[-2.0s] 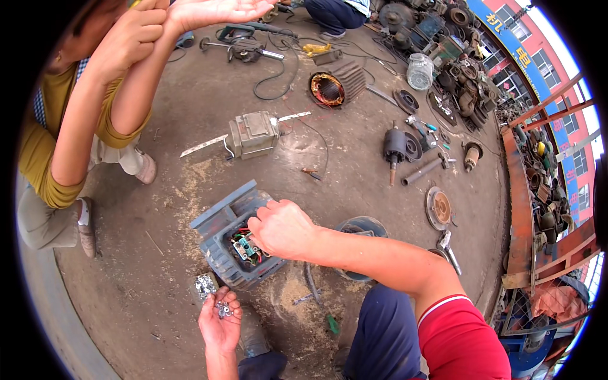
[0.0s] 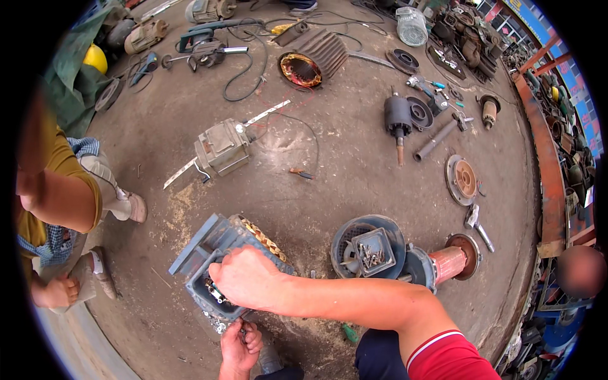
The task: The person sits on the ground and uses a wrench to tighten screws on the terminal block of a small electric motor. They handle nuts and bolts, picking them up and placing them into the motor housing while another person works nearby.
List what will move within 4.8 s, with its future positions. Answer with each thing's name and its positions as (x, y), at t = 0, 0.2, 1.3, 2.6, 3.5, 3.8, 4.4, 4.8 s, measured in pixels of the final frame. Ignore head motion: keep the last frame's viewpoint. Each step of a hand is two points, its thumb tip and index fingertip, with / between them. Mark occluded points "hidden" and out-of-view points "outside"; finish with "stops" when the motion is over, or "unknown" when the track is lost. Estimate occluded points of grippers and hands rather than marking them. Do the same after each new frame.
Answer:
handful of nuts and washers: (243, 332) (242, 332) (243, 334) (236, 334) (248, 337) (254, 334) (248, 343) (250, 339)
left hand: (235, 319)/(246, 330) (235, 318)/(247, 329) (234, 318)/(246, 330) (189, 326)/(230, 301) (197, 327)/(255, 300) (203, 324)/(258, 300) (204, 331)/(249, 309) (225, 323)/(268, 312)
right hand: (228, 282)/(231, 273) (231, 282)/(234, 273) (226, 283)/(230, 275) (254, 335)/(245, 332) (252, 333)/(251, 327) (259, 330)/(259, 325) (258, 339)/(255, 332) (268, 337)/(265, 328)

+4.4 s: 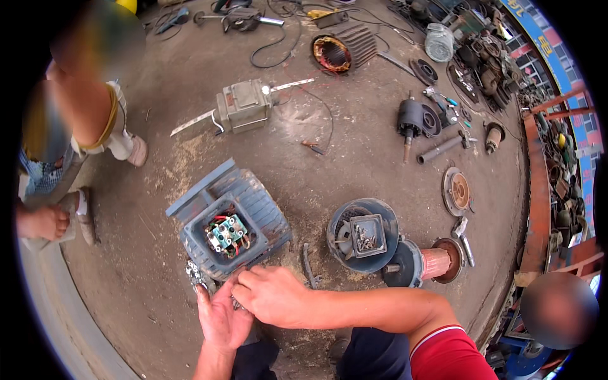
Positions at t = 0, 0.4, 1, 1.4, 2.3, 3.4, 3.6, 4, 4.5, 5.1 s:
handful of nuts and washers: (237, 303) (239, 299) (244, 293) (242, 292) hidden hidden hidden hidden hidden hidden
left hand: (190, 283)/(243, 266) (214, 278)/(261, 274) (194, 272)/(250, 257) (188, 273)/(247, 254) (192, 277)/(198, 273) (208, 278)/(208, 270) (208, 278)/(208, 270) (211, 278)/(211, 273) stops
right hand: (248, 301)/(247, 292) (257, 300)/(256, 291) (255, 301)/(247, 294) (248, 292)/(241, 283) (240, 250)/(238, 248) (222, 244)/(223, 237) (220, 241)/(221, 234) (217, 236)/(221, 228) (215, 239)/(218, 230) (216, 240)/(219, 230)

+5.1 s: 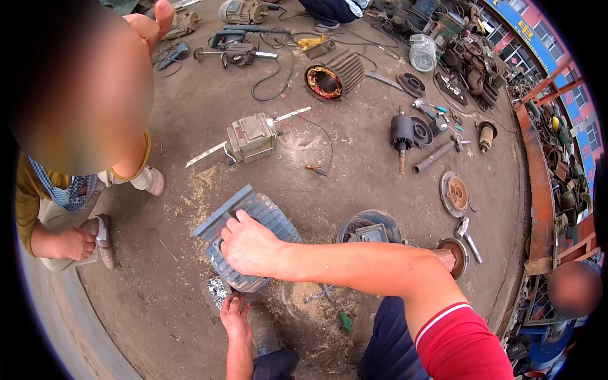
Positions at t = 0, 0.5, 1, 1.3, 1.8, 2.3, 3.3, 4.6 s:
silver open-end wrench: (318, 294) (318, 294) (318, 294) (318, 294) (318, 294) (318, 294) (319, 315) (324, 308)
left hand: (235, 298)/(236, 292) (236, 298)/(237, 293) (234, 295)/(233, 293) (245, 274)/(235, 265) (238, 259)/(237, 251) (300, 304)/(302, 299) (309, 321)/(306, 321) (316, 303)/(315, 299)
right hand: (238, 255)/(241, 247) (238, 254)/(240, 246) (299, 229)/(297, 227) (357, 263)/(354, 249) (388, 256)/(384, 247) (386, 295)/(383, 287) (369, 309)/(364, 298) (329, 312)/(330, 314)

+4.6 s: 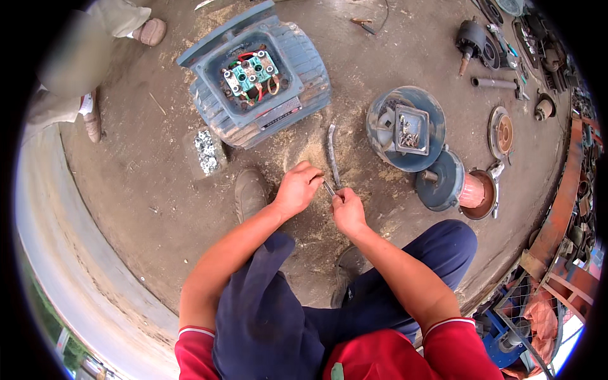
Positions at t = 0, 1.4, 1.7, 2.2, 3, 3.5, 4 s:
silver open-end wrench: (330, 190) (330, 110) (325, 111) (308, 104) (271, 86) (258, 120) (324, 96)
left hand: (321, 181)/(321, 176) (278, 162)/(271, 153) (264, 157)/(262, 149) (244, 113)/(229, 99) (235, 132)/(221, 128) (221, 141)/(219, 145) (271, 86)/(265, 74)
right hand: (334, 197)/(334, 200) (326, 125)/(321, 126) (322, 121)/(313, 124) (322, 113)/(324, 117) (285, 78)/(290, 77) (269, 162)/(255, 150) (335, 108)/(334, 112)

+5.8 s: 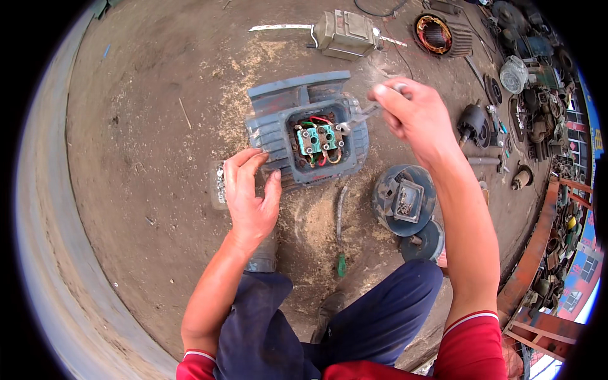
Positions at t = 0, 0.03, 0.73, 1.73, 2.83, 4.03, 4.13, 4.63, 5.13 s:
silver open-end wrench: (366, 113) (379, 120) (363, 222) (364, 171) (343, 157) (293, 160) (296, 156) (321, 115) (316, 144)
left hand: (277, 173)/(270, 156) (279, 173)/(273, 156) (312, 136)/(312, 131) (320, 142)/(328, 134) (325, 154)/(333, 148) (264, 157)/(258, 154) (267, 163)/(261, 162) (316, 90)/(309, 83) (405, 138)/(400, 128)
right hand: (380, 94)/(374, 99) (394, 101)/(384, 106) (368, 247)/(370, 220) (378, 183)/(373, 183) (357, 167)/(350, 166) (282, 162)/(276, 164) (285, 160)/(279, 162) (329, 159)/(330, 139) (358, 169)/(358, 157)

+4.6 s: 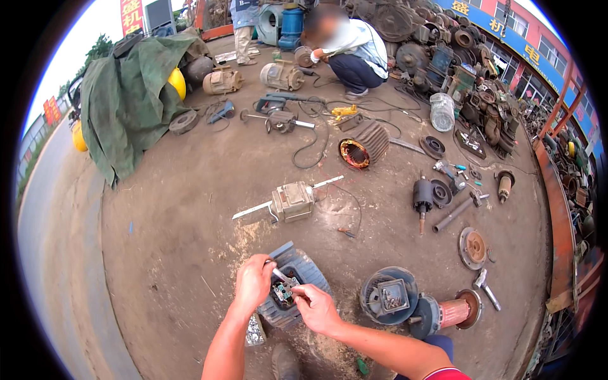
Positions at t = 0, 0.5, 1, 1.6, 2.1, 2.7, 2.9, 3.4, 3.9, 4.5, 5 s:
silver open-end wrench: (281, 276) (285, 293) (290, 309) (311, 286) (305, 281) (290, 307) (303, 320) (305, 277) (306, 277) (283, 298) (296, 269)
left hand: (272, 264)/(268, 260) (335, 266)/(334, 260) (264, 274)/(263, 272) (299, 294)/(295, 287) (299, 294)/(293, 289) (263, 281)/(261, 275) (275, 286)/(272, 277) (289, 285)/(289, 279) (291, 284)/(291, 278) (283, 311)/(274, 307) (306, 241)/(307, 235)
right hand: (296, 299)/(293, 287) (325, 297)/(323, 289) (285, 307)/(284, 310) (320, 286)/(323, 286) (314, 275)/(317, 275) (291, 301)/(284, 303) (303, 323)/(302, 324) (312, 275)/(314, 276) (313, 273)/(312, 271) (286, 292)/(280, 296) (312, 276)/(296, 266)

